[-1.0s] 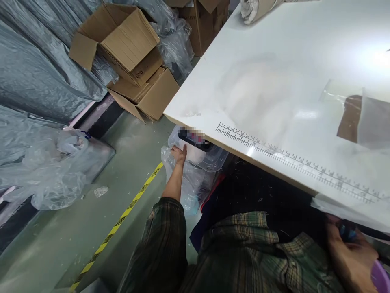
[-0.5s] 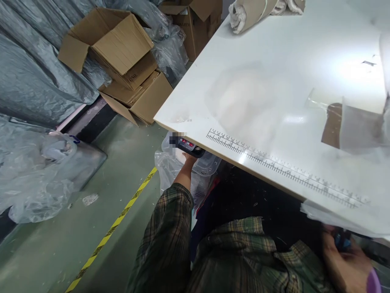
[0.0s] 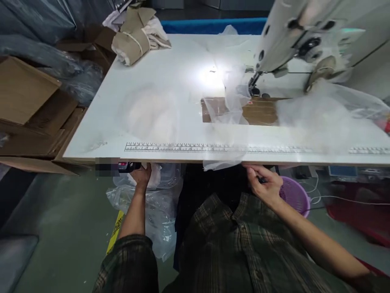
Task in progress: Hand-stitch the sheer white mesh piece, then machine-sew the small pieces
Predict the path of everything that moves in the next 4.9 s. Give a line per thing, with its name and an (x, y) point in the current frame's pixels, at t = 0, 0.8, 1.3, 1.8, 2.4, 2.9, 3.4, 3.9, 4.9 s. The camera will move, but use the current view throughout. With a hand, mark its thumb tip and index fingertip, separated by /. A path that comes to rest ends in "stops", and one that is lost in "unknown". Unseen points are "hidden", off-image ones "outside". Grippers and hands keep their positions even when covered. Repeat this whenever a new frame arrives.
blue-handled thread snips: (261, 178) (250, 175) (235, 197) (258, 230) (228, 202) (226, 207) (231, 192) (243, 179) (248, 193)
sheer white mesh piece: (224, 158) (207, 179) (210, 196) (240, 241) (230, 237) (223, 240) (215, 220) (216, 214) hidden
sheer white mesh piece: hidden hidden (214, 148) (232, 178) (221, 171) (222, 166) (222, 166) (226, 165) (216, 192)
right hand: (244, 171)/(240, 170) (242, 172)/(226, 170) (219, 208)/(216, 205) (244, 235)/(244, 235) (233, 204)/(233, 215) (227, 208)/(229, 216) (219, 200)/(222, 201) (235, 179)/(228, 178) (232, 198)/(231, 200)

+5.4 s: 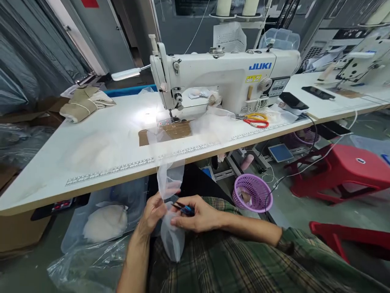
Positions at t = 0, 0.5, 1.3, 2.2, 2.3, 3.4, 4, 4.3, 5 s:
blue-handled thread snips: (185, 209) (181, 202) (169, 202) (199, 185) (189, 194) (189, 195) (168, 182) (182, 215) (165, 202)
sheer white mesh piece: (172, 234) (168, 221) (162, 223) (195, 204) (187, 208) (171, 217) (169, 220) hidden hidden
sheer white mesh piece: (170, 175) (154, 186) (154, 186) (154, 186) (154, 186) (154, 186) (145, 197) (155, 232) (159, 229)
sheer white mesh piece: hidden hidden hidden hidden hidden hidden hidden (168, 176) (159, 167)
left hand: (165, 206)/(172, 200) (173, 209)/(170, 202) (166, 209)/(167, 216) (164, 202)/(162, 203) (155, 205)/(153, 207) (168, 203)/(161, 197) (163, 207)/(168, 203) (160, 221)/(166, 206) (163, 214)/(164, 212)
right hand: (168, 227)/(172, 222) (180, 201)/(182, 211) (166, 204)/(176, 212) (190, 194)/(191, 195) (181, 204)/(182, 206) (180, 196)/(179, 192) (154, 191)/(160, 195) (169, 224)/(168, 228) (160, 201)/(167, 211)

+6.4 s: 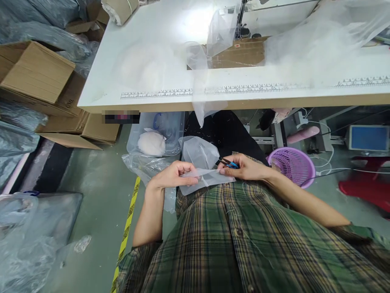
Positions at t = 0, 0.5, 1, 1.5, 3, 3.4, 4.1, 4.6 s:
blue-handled thread snips: (229, 164) (222, 143) (229, 143) (342, 41) (224, 172) (231, 174) (209, 130) (207, 136)
sheer white mesh piece: (206, 179) (200, 156) (200, 154) (200, 153) hidden hidden hidden hidden
sheer white mesh piece: (204, 106) (204, 106) (204, 106) (204, 106) (196, 157) (207, 163) (202, 153) (201, 153)
left hand: (199, 182)/(196, 180) (193, 148)/(186, 142) (191, 152)/(188, 151) (203, 145)/(202, 144) (179, 136)/(180, 132) (210, 137)/(222, 131) (206, 138)/(207, 140) (206, 140)/(205, 145)
right hand: (220, 172)/(220, 175) (213, 147)/(214, 149) (217, 146)/(217, 151) (312, 30)/(284, 56) (212, 179)/(217, 181) (221, 183)/(232, 184) (207, 129)/(211, 142) (207, 135)/(208, 146)

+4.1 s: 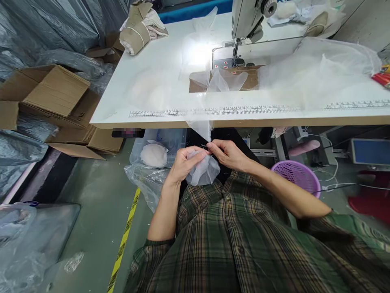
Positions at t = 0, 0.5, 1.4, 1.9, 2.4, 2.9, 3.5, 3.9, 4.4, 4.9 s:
blue-handled thread snips: (209, 146) (208, 152) (221, 138) (231, 187) (248, 161) (236, 156) (260, 154) (237, 153) (244, 150) (200, 153)
sheer white mesh piece: (200, 124) (200, 124) (198, 122) (210, 174) (207, 170) (207, 170) (203, 169) (205, 170) (202, 170) (198, 173)
sheer white mesh piece: hidden hidden hidden (226, 132) (191, 135) stops
left hand: (207, 154)/(208, 155) (206, 156)/(205, 160) (153, 78)/(141, 63) (214, 162)/(213, 158) (208, 162)/(204, 161) (207, 160)/(203, 161) (199, 154)/(195, 156) (203, 157)/(199, 160) (202, 160)/(199, 157) (196, 161)/(198, 161)
right hand: (207, 146)/(211, 157) (207, 151)/(209, 161) (205, 142)/(208, 147) (217, 197)/(220, 199) (234, 165)/(234, 169) (223, 160)/(221, 163) (252, 154)/(246, 160) (224, 160)/(223, 152) (232, 152)/(234, 153) (197, 152)/(206, 163)

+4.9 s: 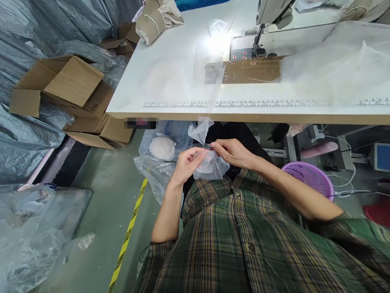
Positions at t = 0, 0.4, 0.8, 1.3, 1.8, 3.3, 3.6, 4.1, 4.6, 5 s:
blue-handled thread snips: (211, 146) (210, 149) (219, 148) (234, 154) (233, 155) hidden (231, 128) (245, 174) (223, 153) (221, 155)
sheer white mesh piece: (200, 129) (200, 129) (200, 129) (200, 129) (200, 129) (205, 128) (212, 135) (219, 188) (211, 174) (210, 170)
sheer white mesh piece: hidden hidden hidden hidden hidden hidden hidden (213, 130) (215, 120) (215, 120)
left hand: (208, 154)/(209, 154) (207, 154)/(207, 158) (210, 157)/(211, 160) (204, 160)/(199, 161) (204, 154)/(200, 153) (199, 134)/(194, 132) (217, 150)/(218, 147) (229, 168)/(218, 171) (217, 160)/(216, 161) (215, 159)/(213, 162)
right hand: (209, 145)/(217, 157) (208, 148)/(215, 159) (210, 156)/(212, 157) (223, 160)/(229, 164) (223, 157)/(229, 163) unknown

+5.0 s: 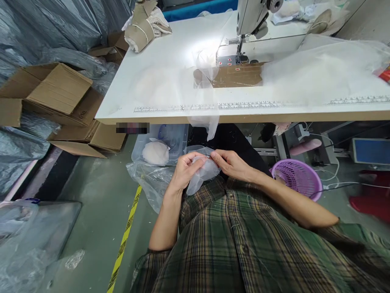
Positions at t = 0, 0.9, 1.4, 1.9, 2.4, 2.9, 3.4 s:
blue-handled thread snips: (213, 156) (225, 154) (227, 140) (233, 148) (235, 155) (231, 165) (219, 150)
sheer white mesh piece: (202, 171) (204, 163) (208, 166) hidden hidden hidden hidden
sheer white mesh piece: (206, 122) (206, 122) (204, 124) (210, 141) (212, 160) (213, 173) (208, 166)
left hand: (207, 160)/(206, 163) (197, 154)/(195, 149) (211, 144)/(207, 141) (212, 166)/(213, 168) (223, 172)/(222, 166) (218, 161)/(209, 159) (213, 156)/(211, 156)
right hand: (209, 155)/(217, 167) (216, 156)/(220, 162) (216, 140)/(216, 140) (221, 146)/(222, 154) (223, 157)/(221, 159) (220, 167)/(219, 169) (218, 149)/(220, 162)

